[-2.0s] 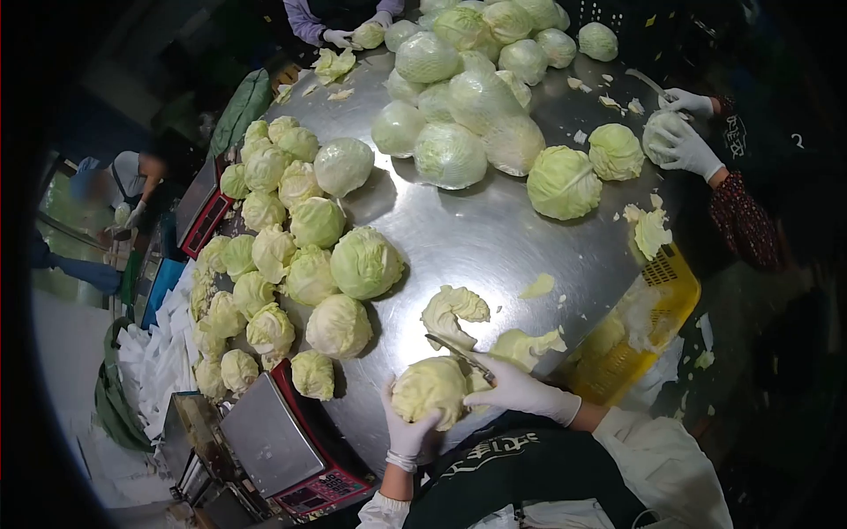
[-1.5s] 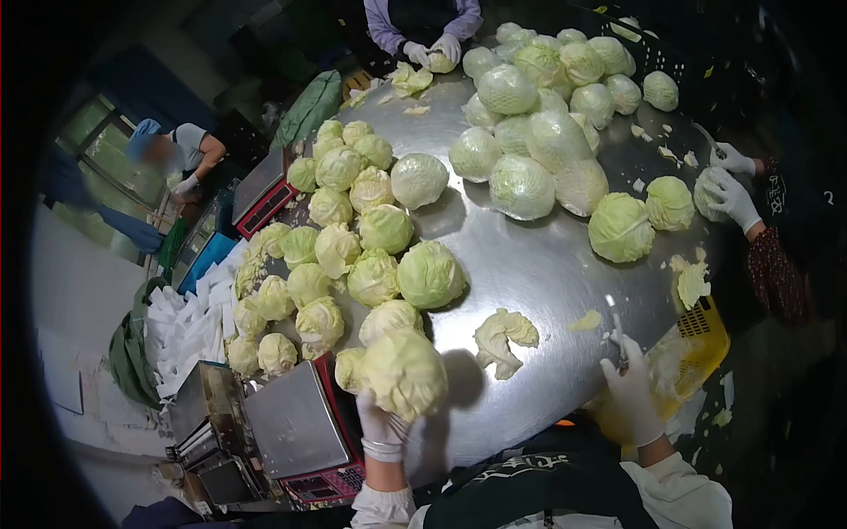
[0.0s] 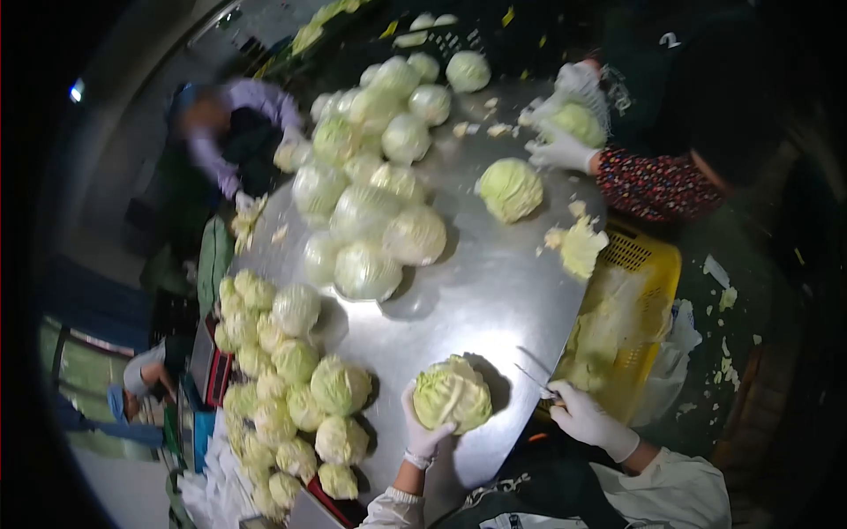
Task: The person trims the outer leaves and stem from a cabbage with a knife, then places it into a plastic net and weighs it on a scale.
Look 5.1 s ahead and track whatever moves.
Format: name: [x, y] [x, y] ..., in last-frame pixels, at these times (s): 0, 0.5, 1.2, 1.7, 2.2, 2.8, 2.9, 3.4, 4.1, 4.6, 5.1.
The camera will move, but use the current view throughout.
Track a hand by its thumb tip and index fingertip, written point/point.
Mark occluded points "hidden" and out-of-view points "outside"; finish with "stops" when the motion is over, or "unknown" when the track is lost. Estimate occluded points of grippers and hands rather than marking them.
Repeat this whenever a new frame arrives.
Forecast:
small knife: [536, 374] [438, 435] [420, 446] [436, 439] [444, 421] [422, 452] [425, 432] [426, 447] [435, 373] [431, 448] [435, 435]
light green cabbage: [451, 395] [426, 467] [422, 464] [430, 466] [415, 479] [410, 460] [410, 461] [427, 457] [440, 460] [428, 462] [420, 474]
left hand: [454, 421]/[413, 380] [446, 482]/[398, 466] [438, 470]/[395, 462] [448, 471]/[401, 464] [409, 494]/[391, 475] [412, 473]/[381, 456] [415, 474]/[383, 452] [437, 454]/[406, 436] [454, 470]/[411, 448] [444, 472]/[404, 453] [423, 494]/[394, 467]
right hand: [554, 409]/[551, 390] [457, 455]/[445, 434] [456, 453]/[439, 430] [463, 452]/[453, 435] [465, 432]/[460, 420] [447, 461]/[446, 448] [444, 450]/[440, 434] [452, 452]/[432, 423] [460, 386]/[461, 377] [452, 450]/[437, 423] [443, 458]/[442, 440]

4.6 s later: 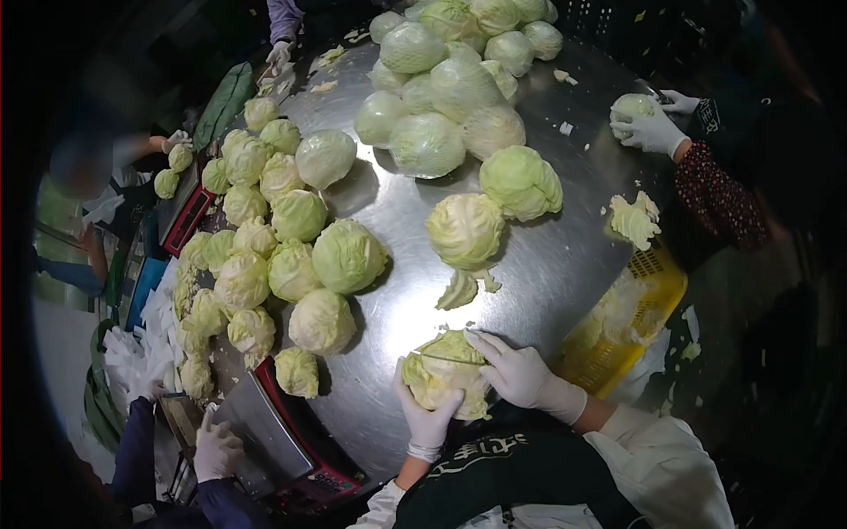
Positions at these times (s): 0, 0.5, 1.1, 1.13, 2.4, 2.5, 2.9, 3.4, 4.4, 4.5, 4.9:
small knife: [457, 360] [465, 345] [439, 357] [440, 361] [539, 322] [561, 300] [451, 373] [460, 335] [430, 350] [424, 366] [453, 325]
light green cabbage: [446, 376] [431, 389] [444, 403] [444, 403] [430, 404] [430, 406] [446, 380] [452, 378] [416, 394] [411, 396] [406, 404]
narrow green cabbage leaf: hidden hidden hidden hidden [509, 334] [555, 295] [569, 252] stops
left hand: [459, 393]/[406, 359] [428, 415]/[389, 373] [469, 431]/[402, 388] [469, 432]/[404, 387] [444, 438]/[393, 387] [441, 439]/[392, 387] [471, 402]/[411, 369] [470, 401]/[421, 376] [438, 412]/[366, 394] [438, 414]/[365, 396] [419, 434]/[370, 398]
right hand: [482, 368]/[473, 332] [467, 376]/[468, 353] [460, 397]/[462, 377] [463, 396]/[466, 380] [533, 334]/[530, 319] [558, 315]/[559, 291] [488, 386]/[479, 348] [486, 348]/[475, 330] [451, 375]/[440, 350] [442, 381]/[432, 357] [461, 346]/[459, 333]

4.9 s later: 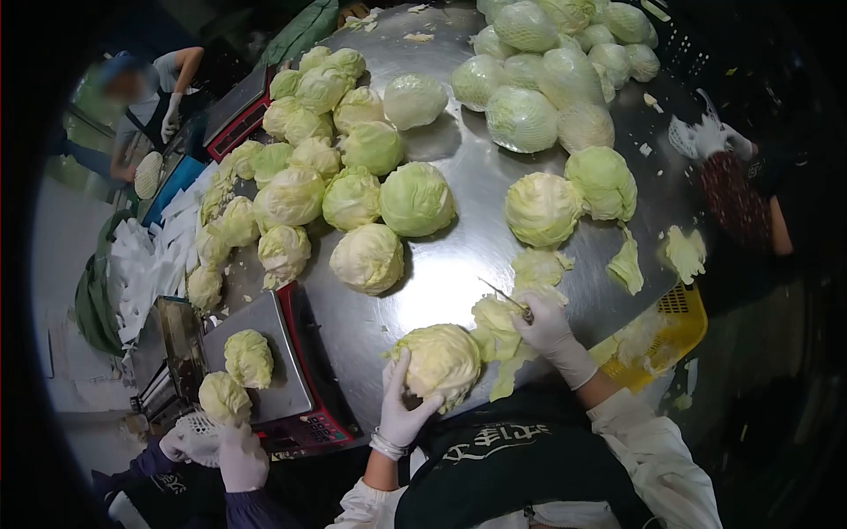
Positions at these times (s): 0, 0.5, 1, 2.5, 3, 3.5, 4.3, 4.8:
small knife: [507, 298] [484, 329] [517, 307] [454, 354] [478, 359] [541, 264] [498, 337] [540, 282]
light green cabbage: [439, 365] [457, 372] [456, 368] [451, 390] [454, 388] [462, 386] [456, 385] [430, 370]
left hand: [444, 399]/[402, 350] [469, 403]/[416, 352] [454, 412]/[421, 345] [459, 427]/[414, 364] [464, 424]/[421, 362] [473, 424]/[428, 358] [462, 422]/[424, 357] [418, 396]/[402, 350]
right hand: [509, 320]/[511, 307] [499, 365]/[498, 341] [516, 337]/[513, 314] [471, 394]/[467, 357] [479, 374]/[474, 347] [519, 335]/[520, 319] [495, 367]/[495, 337] [529, 332]/[531, 333]

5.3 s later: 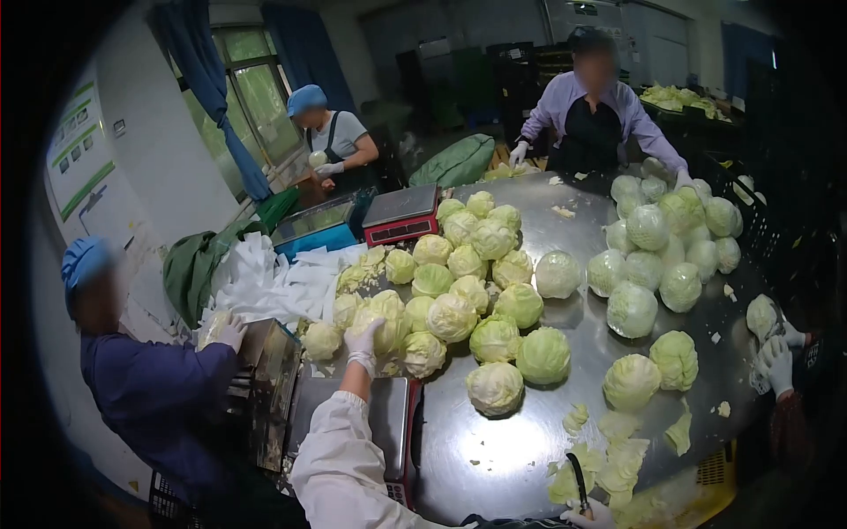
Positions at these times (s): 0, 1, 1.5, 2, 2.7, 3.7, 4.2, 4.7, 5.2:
small knife: [580, 483] [636, 503] [632, 455] [549, 452] [550, 474] [518, 464] [526, 475] [563, 439] [561, 436]
light green cabbage: [380, 321] [373, 343] stops
yellow-green cabbage: [631, 382] [644, 380] [546, 445] [477, 474] [517, 471] [498, 494] [519, 479] [517, 482] [505, 490]
left hand: [382, 321]/[363, 318] [646, 399]/[645, 345] [556, 451]/[537, 411] [479, 487]/[446, 447] [531, 482]/[505, 447] [505, 517]/[479, 482] [531, 489]/[501, 462] [529, 493]/[504, 469] [513, 496]/[494, 468]
right hand: [570, 511]/[575, 512] [624, 511]/[621, 509] [627, 477]/[632, 464] [568, 459]/[561, 442] [561, 493]/[564, 480] [531, 487]/[527, 475] [547, 491]/[550, 462] [570, 452]/[566, 444] [599, 455]/[612, 433]

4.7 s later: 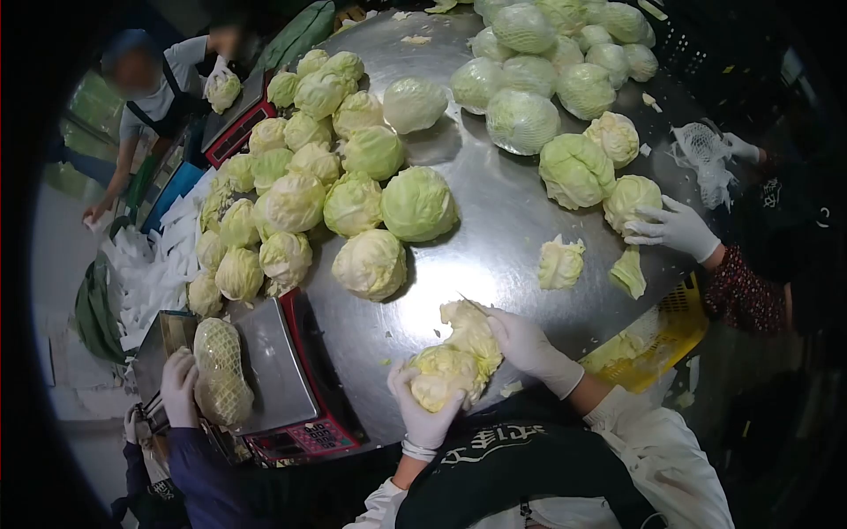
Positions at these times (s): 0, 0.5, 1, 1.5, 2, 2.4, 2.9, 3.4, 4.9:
small knife: [476, 309] [473, 306] [470, 302] [424, 356] [538, 271] [444, 339] [506, 286] [461, 338] [451, 353]
yellow-green cabbage: [443, 377] [431, 394] [440, 397] [439, 400] [406, 391] [454, 377] [446, 351] [451, 336] [456, 354]
left hand: [459, 393]/[416, 372] [441, 404]/[403, 377] [451, 430]/[417, 376] [457, 419]/[417, 372] [380, 398]/[388, 370] [430, 388]/[431, 366] [445, 369]/[412, 339] [457, 342]/[420, 314] [475, 374]/[433, 340]
right hand: [491, 325]/[484, 312] [529, 326]/[539, 290] [488, 329]/[493, 319] [435, 372]/[444, 359] [549, 298]/[556, 290] [461, 376]/[456, 338] [506, 323]/[505, 302] [487, 361]/[487, 319] [485, 374]/[483, 330]

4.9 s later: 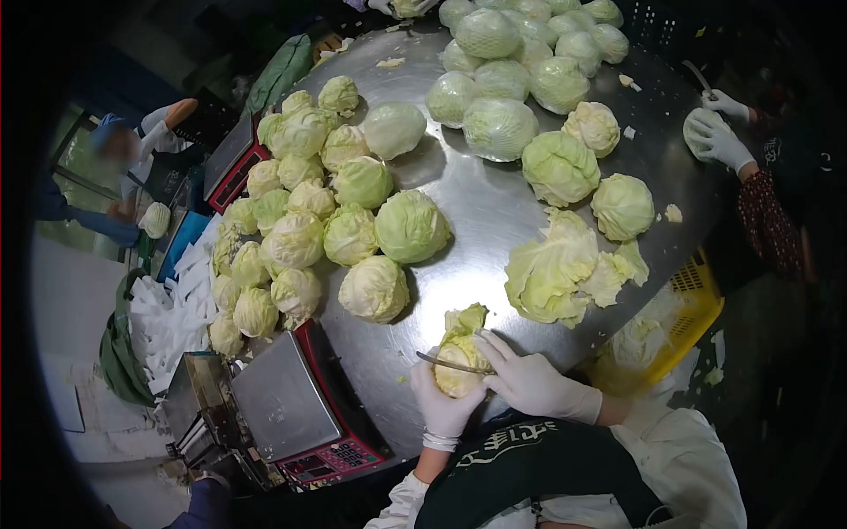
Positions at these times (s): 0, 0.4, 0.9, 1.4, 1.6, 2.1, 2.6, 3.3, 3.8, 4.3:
small knife: [454, 365] [449, 356] [452, 329] [529, 276] [493, 290] [452, 361] [465, 369] [445, 346] [507, 280] [427, 361]
yellow-green cabbage: [461, 365] [454, 366] [468, 372] [437, 409] [436, 403] [441, 387] [454, 368] [455, 364] [427, 396] [459, 399]
torn cabbage leaves: [464, 320] [464, 320] [464, 320] [494, 302] [497, 299] [497, 299] [497, 299] [497, 299] [523, 264] [525, 267]
left hand: [482, 382]/[438, 354] [479, 383]/[435, 355] [488, 390]/[444, 351] [449, 439]/[408, 390] [454, 432]/[412, 383] [436, 393]/[408, 381] [454, 370]/[421, 356] [460, 368]/[430, 354] [425, 405]/[402, 393] [477, 421]/[453, 381]
right hand: [489, 381]/[483, 339] [481, 366]/[472, 337] [476, 355]/[472, 331] [518, 297]/[526, 273] [507, 314]/[512, 276] [472, 392]/[460, 353] [496, 389]/[487, 355] [480, 359]/[472, 335] [518, 318]/[526, 280] [460, 376]/[458, 362]

